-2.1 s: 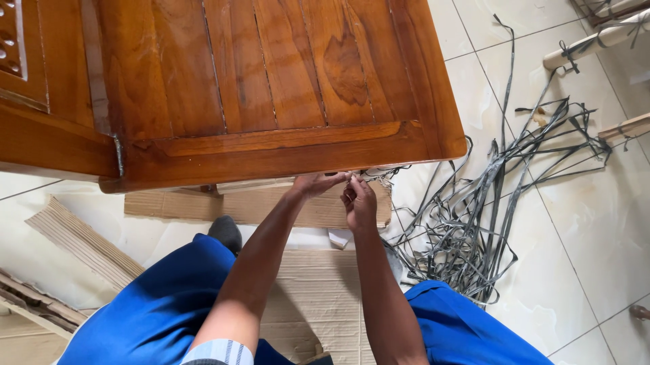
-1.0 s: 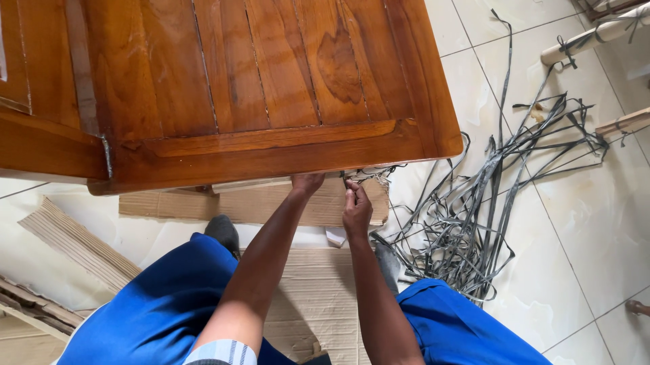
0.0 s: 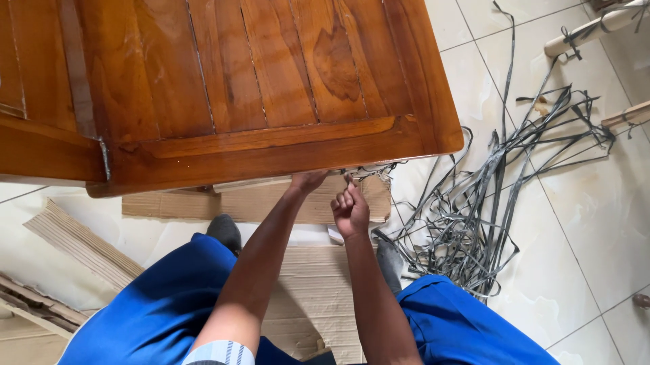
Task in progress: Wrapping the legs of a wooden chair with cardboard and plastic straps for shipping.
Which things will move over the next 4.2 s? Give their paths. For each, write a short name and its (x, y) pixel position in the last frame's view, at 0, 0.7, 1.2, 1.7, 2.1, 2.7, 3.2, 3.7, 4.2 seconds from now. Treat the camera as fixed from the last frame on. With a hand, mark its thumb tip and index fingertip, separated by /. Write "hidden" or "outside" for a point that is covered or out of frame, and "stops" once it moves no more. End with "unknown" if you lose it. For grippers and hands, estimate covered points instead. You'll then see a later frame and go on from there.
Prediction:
short dark plastic strap: (346, 175) (342, 175) (343, 175) (344, 174) (344, 174) (343, 176) (341, 177) (347, 177) (341, 160)
left hand: (343, 176)/(343, 169) (338, 174)/(340, 171) (333, 176)/(336, 169) (335, 177)/(340, 171) (332, 172)/(337, 167) (333, 175)/(335, 167) (334, 174)/(330, 166) (344, 169)/(334, 171) (348, 189)/(340, 157)
right hand: (352, 186)/(351, 174) (345, 174)/(344, 170) (349, 173)/(352, 174) (346, 174)/(347, 169) (346, 177)/(345, 174) (346, 175)/(346, 170) (343, 184)/(343, 182) (347, 201)/(345, 203) (364, 227)/(364, 227)

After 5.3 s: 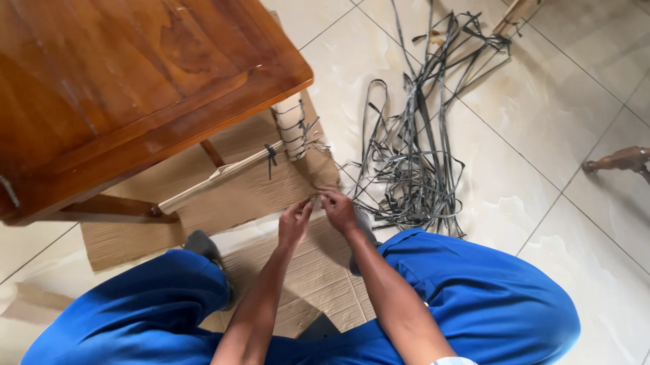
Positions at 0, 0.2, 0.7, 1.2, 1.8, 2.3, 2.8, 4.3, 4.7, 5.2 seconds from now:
short dark plastic strap: (316, 197) (305, 199) (277, 203) (273, 221) (279, 217) (289, 235) (269, 204) (241, 170) (249, 169) (245, 166)
left hand: (312, 207)/(310, 203) (306, 197)/(305, 196) (279, 197)/(277, 195) (259, 194)/(259, 191) (280, 212)/(282, 213) (240, 173)/(236, 161) stops
right hand: (323, 197)/(317, 192) (309, 210)/(306, 205) (295, 224)/(297, 222) (288, 248)/(288, 242) (273, 199)/(274, 200) (281, 215)/(286, 215) (264, 183)/(265, 183) (241, 170)/(241, 178) (249, 155)/(249, 161) (253, 158)/(249, 165)

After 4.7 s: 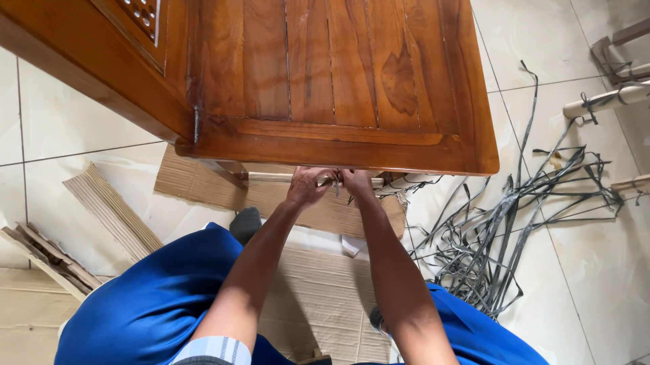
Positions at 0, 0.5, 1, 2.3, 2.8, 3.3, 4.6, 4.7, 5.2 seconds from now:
right hand: (344, 170)/(340, 174) (352, 178)/(343, 181) (330, 195)/(332, 190) (335, 194)/(333, 189) (345, 185)/(351, 187) (339, 188)/(340, 185) (343, 192)/(341, 193) (343, 193)/(341, 194) (343, 195)/(339, 198)

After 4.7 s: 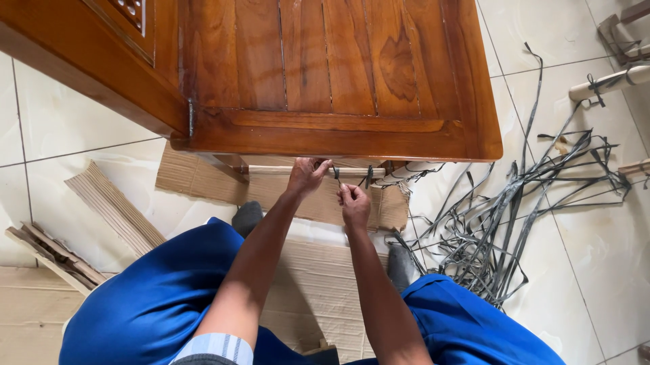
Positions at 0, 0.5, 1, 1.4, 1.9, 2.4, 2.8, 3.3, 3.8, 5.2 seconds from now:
right hand: (343, 184)/(341, 185) (343, 186)/(339, 190) (339, 177)/(338, 171) (337, 174)/(336, 172) (342, 174)/(340, 174) (337, 176)/(336, 170) (336, 177)/(335, 173) (337, 178)/(336, 174) (336, 177)/(334, 173) (332, 186)/(333, 187)

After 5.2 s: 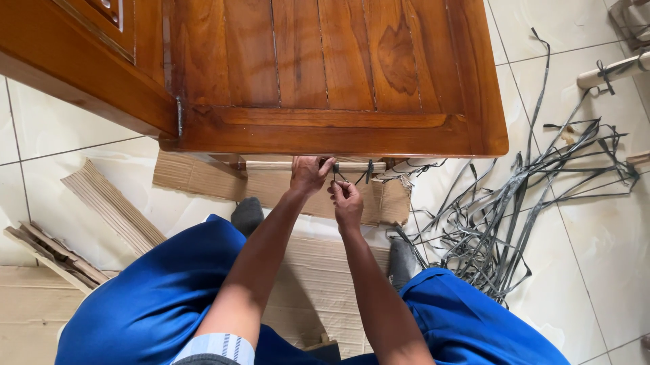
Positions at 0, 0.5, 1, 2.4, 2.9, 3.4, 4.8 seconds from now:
short dark plastic strap: hidden hidden hidden hidden hidden (436, 210) (331, 204)
left hand: (332, 163)/(330, 162) (330, 162)/(325, 160) (338, 166)/(331, 161) (344, 248)/(346, 237) (345, 260)/(345, 247) (345, 258)/(345, 245) (339, 220)/(336, 221)
right hand: (333, 182)/(334, 183) (332, 189)/(331, 192) (331, 202)/(329, 205) (419, 229)/(425, 227) (439, 227)/(443, 224) (431, 223)/(429, 213) (339, 233)/(344, 222)

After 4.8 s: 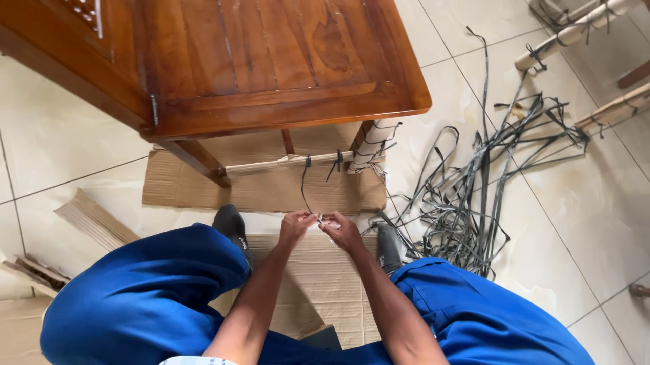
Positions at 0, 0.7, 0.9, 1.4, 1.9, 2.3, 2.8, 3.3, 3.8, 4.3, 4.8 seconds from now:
short dark plastic strap: (308, 203) (318, 213) (315, 215) (305, 206) (304, 199) (300, 186) (293, 178) (293, 177) (291, 175) (296, 156) (291, 162)
left hand: (317, 217)/(315, 219) (290, 180)/(290, 169) (290, 174)/(292, 155) (294, 172)/(292, 167) (293, 172)/(291, 169) (293, 170)/(292, 169) (290, 166)/(288, 164) (290, 163)/(286, 163) (288, 157)/(286, 156) (284, 160)/(284, 160) (286, 162)/(287, 162)
right hand: (319, 229)/(323, 219) (318, 226)/(319, 226) (316, 228)/(318, 228) (304, 212)/(305, 214) (302, 194)/(303, 196) (300, 184)/(301, 185) (297, 176)/(296, 177) (293, 178)/(294, 180) (292, 187)/(287, 187) (291, 147)/(294, 156) (298, 151)/(296, 157)

